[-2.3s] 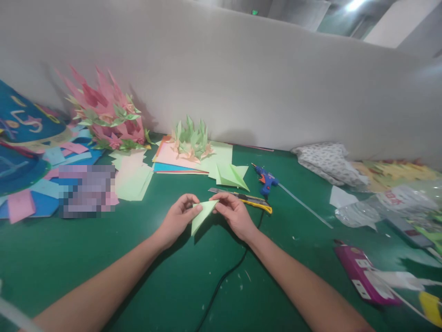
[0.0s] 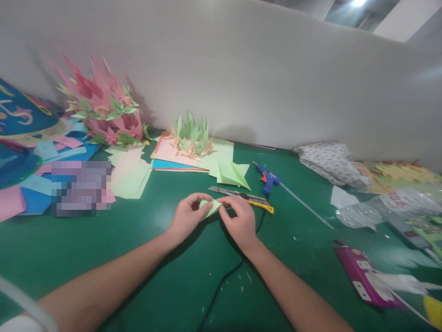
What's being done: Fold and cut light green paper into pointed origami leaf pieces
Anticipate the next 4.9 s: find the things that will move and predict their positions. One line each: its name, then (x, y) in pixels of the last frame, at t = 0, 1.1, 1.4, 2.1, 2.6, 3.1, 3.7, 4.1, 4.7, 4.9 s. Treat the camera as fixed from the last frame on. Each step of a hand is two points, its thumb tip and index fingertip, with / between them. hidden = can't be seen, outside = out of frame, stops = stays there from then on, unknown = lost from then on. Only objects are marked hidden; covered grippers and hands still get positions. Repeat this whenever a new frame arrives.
left hand: (214, 203)/(211, 199) (213, 201)/(211, 205) (213, 202)/(214, 202) (213, 202)/(213, 204) (214, 205)/(215, 202) (217, 210)/(217, 203) stops
right hand: (223, 205)/(217, 203) (223, 205)/(217, 204) (223, 205)/(217, 205) (218, 209)/(213, 207) (219, 207)/(212, 205) (216, 205)/(212, 205) (216, 206)/(213, 207) (219, 211)/(211, 207) (223, 216)/(210, 210) (225, 215)/(210, 209)

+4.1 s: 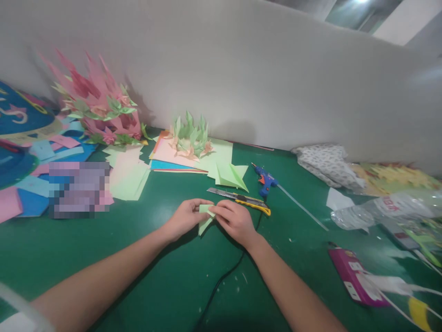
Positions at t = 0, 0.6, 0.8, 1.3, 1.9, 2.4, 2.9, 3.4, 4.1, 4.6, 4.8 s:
light green folded paper triangle: (204, 217) (205, 216) (205, 217) (209, 214) (209, 221) (209, 215) (211, 219) (212, 222) (210, 213) stops
left hand: (212, 215)/(215, 205) (214, 215)/(214, 205) (213, 214)/(214, 205) (215, 212)/(211, 207) (217, 219)/(208, 212) (214, 210)/(208, 213) (214, 209)/(209, 210) (214, 211)/(208, 215) stops
right hand: (217, 214)/(209, 209) (220, 218)/(208, 212) (223, 218)/(208, 212) (219, 210)/(215, 199) (216, 211)/(218, 215) (214, 211)/(213, 209) (214, 213)/(219, 217) (217, 210)/(222, 222) (214, 213)/(216, 219) (216, 211)/(220, 222) (214, 214)/(216, 220)

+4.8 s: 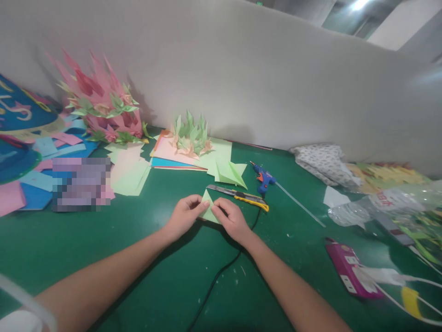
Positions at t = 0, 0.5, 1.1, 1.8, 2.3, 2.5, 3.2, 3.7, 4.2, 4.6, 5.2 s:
light green folded paper triangle: (209, 207) (204, 196) (205, 196) (202, 196) (203, 196) (205, 197) (201, 196) (203, 197) stops
left hand: (212, 202)/(207, 209) (202, 194)/(192, 189) (204, 197)/(206, 195) (206, 202)/(206, 198) (206, 204)/(209, 200) (207, 203)/(211, 201) (207, 202)/(204, 194) (207, 206)/(208, 198) stops
right hand: (213, 208)/(215, 214) (216, 204)/(218, 199) (214, 206)/(219, 206) (212, 207)/(211, 207) (211, 208)/(209, 208) (211, 207)/(210, 209) (211, 207)/(211, 206) (212, 207)/(210, 208) stops

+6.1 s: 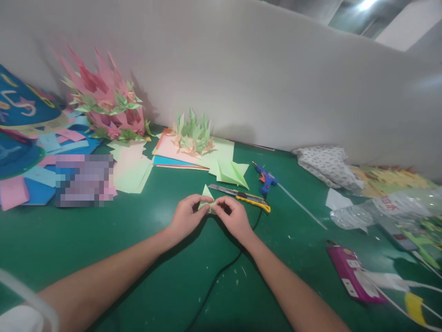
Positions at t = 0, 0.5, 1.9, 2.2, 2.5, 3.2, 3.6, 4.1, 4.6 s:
light green folded paper triangle: (207, 200) (208, 200) (213, 198) (214, 199) (213, 200) (210, 206) stops
left hand: (209, 205)/(212, 201) (207, 207)/(213, 205) (216, 210)/(207, 196) (215, 210)/(206, 198) (215, 210)/(208, 199) (212, 208)/(208, 203) (215, 212)/(212, 214) (217, 212)/(211, 216) (217, 214)/(215, 213)
right hand: (213, 206)/(214, 208) (214, 205)/(217, 206) (216, 202)/(218, 205) (216, 202)/(218, 205) (216, 202)/(218, 205) (214, 208)/(218, 212) (215, 211)/(217, 216) (214, 217)/(209, 225) (216, 218)/(220, 227)

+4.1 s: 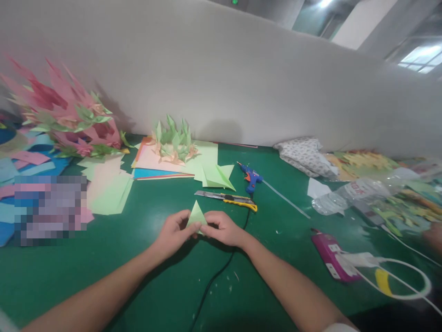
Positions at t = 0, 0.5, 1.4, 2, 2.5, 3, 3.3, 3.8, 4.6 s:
light green folded paper triangle: (197, 219) (197, 219) (199, 220) (197, 217) (195, 219) (197, 219) (196, 221) (197, 218) (192, 228)
left hand: (203, 222)/(198, 226) (203, 224)/(202, 222) (204, 222)/(202, 222) (178, 199)/(196, 210) (193, 211)/(193, 211) (196, 213)/(194, 212) (198, 217)/(197, 214) (197, 218)/(194, 213) (198, 217)/(198, 217)
right hand: (200, 228)/(197, 237) (203, 228)/(208, 236) (204, 222)/(207, 233) (201, 226)/(205, 230) (209, 217)/(205, 215) (208, 215)/(207, 209) (205, 216)/(207, 212) (205, 219)/(203, 217) (205, 223)/(199, 223)

